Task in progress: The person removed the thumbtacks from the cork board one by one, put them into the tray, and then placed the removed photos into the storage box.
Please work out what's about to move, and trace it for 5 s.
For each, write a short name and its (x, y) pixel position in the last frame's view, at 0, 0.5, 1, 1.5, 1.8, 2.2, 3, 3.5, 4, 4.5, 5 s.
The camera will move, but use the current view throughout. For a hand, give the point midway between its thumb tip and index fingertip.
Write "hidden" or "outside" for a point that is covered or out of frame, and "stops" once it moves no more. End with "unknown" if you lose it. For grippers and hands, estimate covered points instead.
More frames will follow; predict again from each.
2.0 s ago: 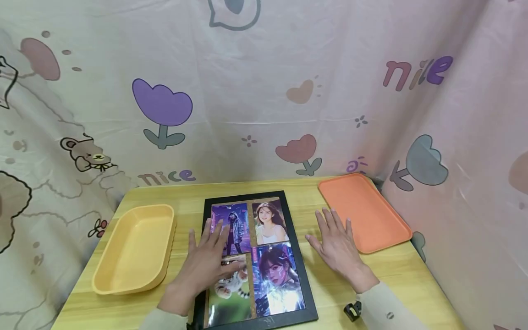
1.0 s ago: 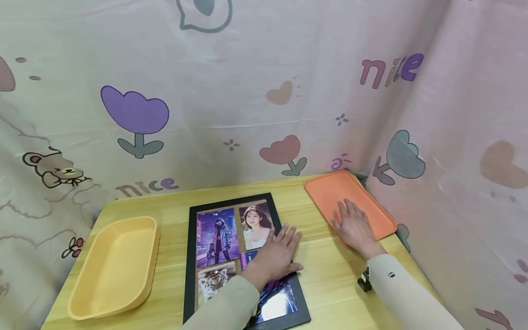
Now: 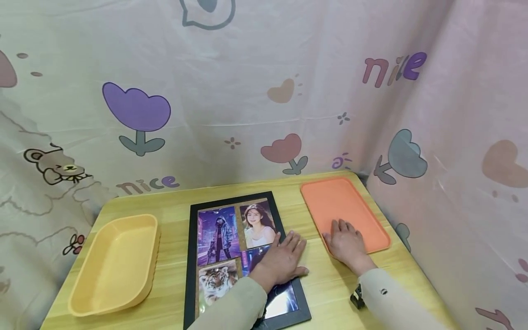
orange tray: (343, 215) (339, 223) stops
black-framed cork board: (241, 256) (241, 256) (241, 256) (241, 256) (241, 256) (241, 256) (241, 258) (248, 261) (256, 264) stops
purple photo of a hooded figure: (219, 235) (219, 235) (219, 235) (219, 235) (219, 235) (219, 235) (218, 233) (225, 237) (232, 239) stops
small metal thumbtack: (217, 211) (217, 211) (217, 211) (217, 211) (217, 211) (217, 211) (216, 212) (223, 214) (229, 216) stops
left hand: (303, 258) (308, 261) (311, 266) (313, 268) (293, 252) (231, 241) (197, 254) (204, 258) (212, 262) (205, 249) (214, 246)
right hand: (326, 229) (317, 239) (315, 240) (315, 242) (313, 238) (283, 232) (274, 235) (282, 238) (289, 240) (288, 239) (276, 228)

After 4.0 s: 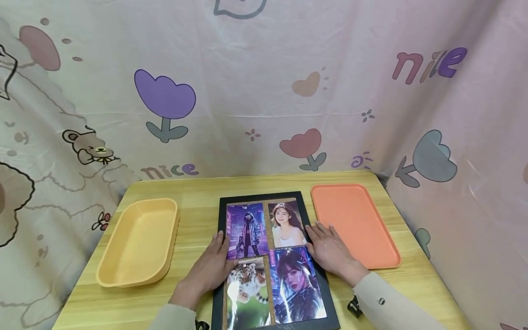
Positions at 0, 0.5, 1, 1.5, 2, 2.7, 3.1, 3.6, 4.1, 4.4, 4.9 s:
left hand: (227, 251) (220, 237) (229, 235) stops
right hand: (303, 236) (303, 235) (291, 223) (265, 208) (248, 206) (242, 205) (239, 206) (236, 207) stops

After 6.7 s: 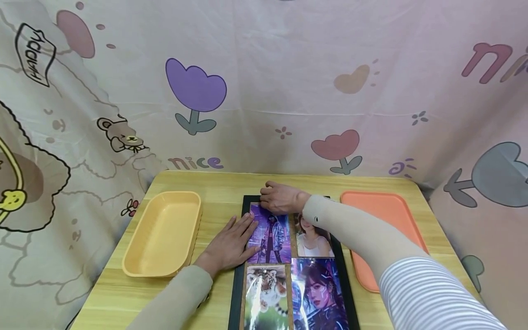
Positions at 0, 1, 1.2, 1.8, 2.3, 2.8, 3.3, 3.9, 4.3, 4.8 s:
small metal thumbtack: (265, 205) (264, 205) (264, 205) (265, 201) (272, 203) (291, 206) (319, 212) (361, 223) (370, 224) (372, 225)
right hand: (259, 207) (260, 207) (259, 207) (261, 201) (269, 204) (288, 209) (318, 216) (359, 224) (368, 226) (370, 226)

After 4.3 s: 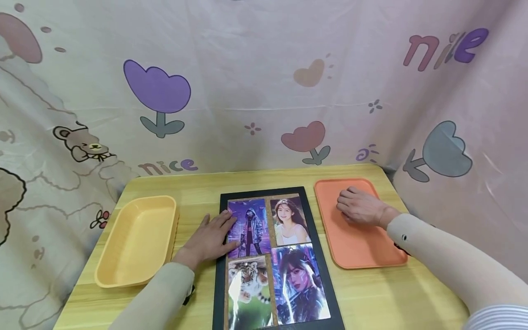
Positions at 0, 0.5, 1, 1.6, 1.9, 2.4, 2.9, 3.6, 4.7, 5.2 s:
right hand: (338, 211) (341, 211) (342, 211) (341, 212) (337, 209) (311, 206) (268, 225) (259, 240) stops

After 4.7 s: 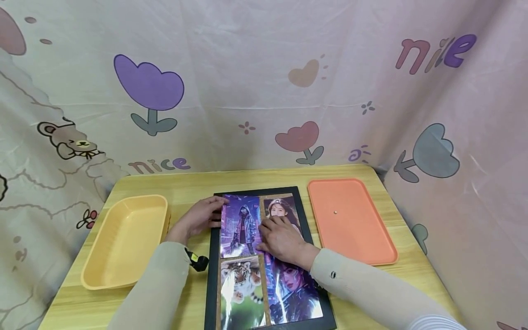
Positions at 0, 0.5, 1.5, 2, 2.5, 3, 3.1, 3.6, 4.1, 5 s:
purple photo of a hooded figure: (241, 225) (240, 226) (239, 223) (237, 221) (223, 217) (182, 215) (170, 215) (127, 224) (123, 236) (127, 241)
left hand: (219, 204) (220, 218) (218, 214) (213, 210) (200, 206) (158, 204) (147, 204) (101, 212) (100, 222) (104, 228)
right hand: (252, 240) (252, 240) (256, 239) (281, 228) (291, 228) stops

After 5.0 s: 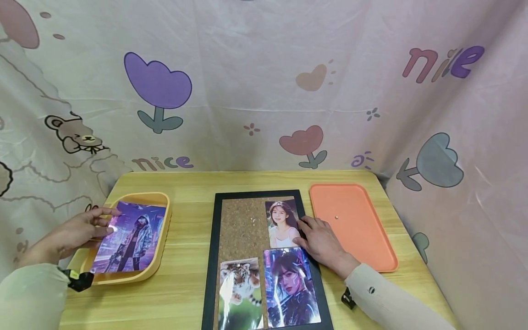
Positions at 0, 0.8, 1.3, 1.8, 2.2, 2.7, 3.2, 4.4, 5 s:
left hand: (107, 224) (102, 226) (133, 212) (201, 211) (242, 215) (268, 224) stops
right hand: (292, 231) (292, 231) (291, 231) (293, 228) (293, 228) (292, 229) (292, 230) (292, 230) (298, 213)

